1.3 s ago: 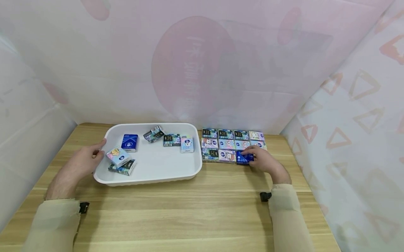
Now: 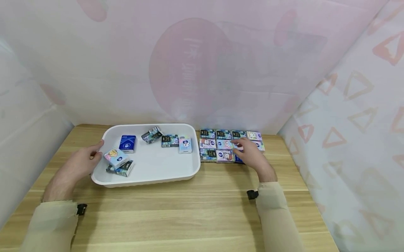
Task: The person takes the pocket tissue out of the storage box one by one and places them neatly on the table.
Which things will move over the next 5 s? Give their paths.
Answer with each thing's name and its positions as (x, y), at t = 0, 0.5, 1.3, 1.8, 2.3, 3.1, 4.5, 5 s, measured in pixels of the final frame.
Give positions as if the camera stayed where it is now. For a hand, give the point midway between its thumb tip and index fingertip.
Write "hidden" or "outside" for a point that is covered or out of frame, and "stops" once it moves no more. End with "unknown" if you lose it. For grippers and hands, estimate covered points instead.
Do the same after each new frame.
light blue pastel tissue pack: (185, 145) (185, 145) (185, 145) (184, 143) (183, 141) hidden (167, 157) (173, 157)
right hand: (226, 146) (204, 141) (176, 141) (172, 143) (170, 153) (169, 155) (163, 158) (168, 157)

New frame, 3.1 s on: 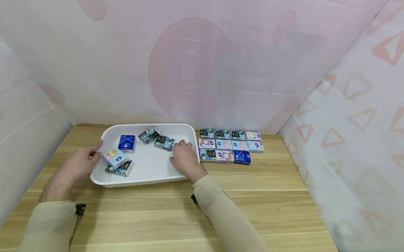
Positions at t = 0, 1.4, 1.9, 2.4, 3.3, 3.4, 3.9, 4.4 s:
light blue pastel tissue pack: hidden (167, 156) (173, 157) (193, 149) (228, 144) (234, 144) (251, 147) (261, 151)
right hand: (169, 155) (162, 158) (168, 157) (187, 150) (225, 145) (230, 145) (245, 148) (254, 153)

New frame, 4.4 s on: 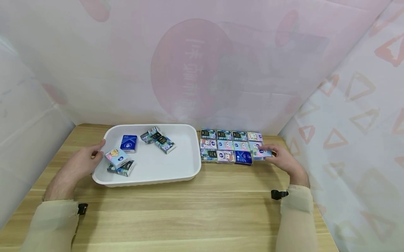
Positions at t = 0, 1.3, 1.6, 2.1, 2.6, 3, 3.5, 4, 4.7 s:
right hand: (256, 153) (251, 158) (248, 150) (229, 140) (206, 138) (189, 138) (174, 140) (163, 144) (161, 148)

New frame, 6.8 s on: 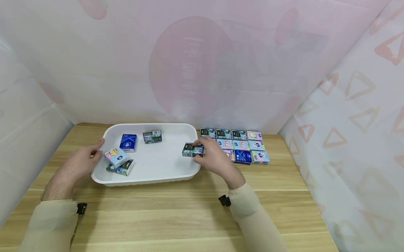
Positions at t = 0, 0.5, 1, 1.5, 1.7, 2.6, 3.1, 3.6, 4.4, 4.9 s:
black floral tissue pack: (193, 150) (208, 154) (215, 164) (209, 171) stops
right hand: (189, 152) (203, 155) (209, 165) (204, 171) (204, 171) (205, 169) (200, 158) (180, 147) (156, 140) (148, 140)

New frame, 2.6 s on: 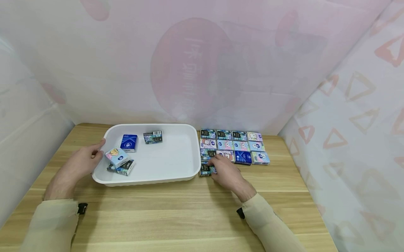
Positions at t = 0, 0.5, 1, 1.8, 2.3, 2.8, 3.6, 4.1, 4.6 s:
black floral tissue pack: (153, 137) (153, 137) (153, 137) (153, 137) (151, 138) (150, 138) (150, 149) (154, 147) (169, 143)
right hand: (205, 170) (200, 158) (180, 147) (157, 141) (148, 140) (148, 141) (148, 149) (152, 147) (166, 143)

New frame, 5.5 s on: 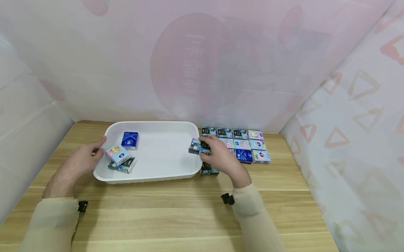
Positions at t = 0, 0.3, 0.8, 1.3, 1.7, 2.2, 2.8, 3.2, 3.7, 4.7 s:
black floral tissue pack: (199, 147) (209, 150) (224, 157) (230, 166) stops
right hand: (194, 146) (203, 149) (216, 157) (223, 166) (222, 167) (221, 168) (206, 157) (185, 155) (163, 151) (121, 159)

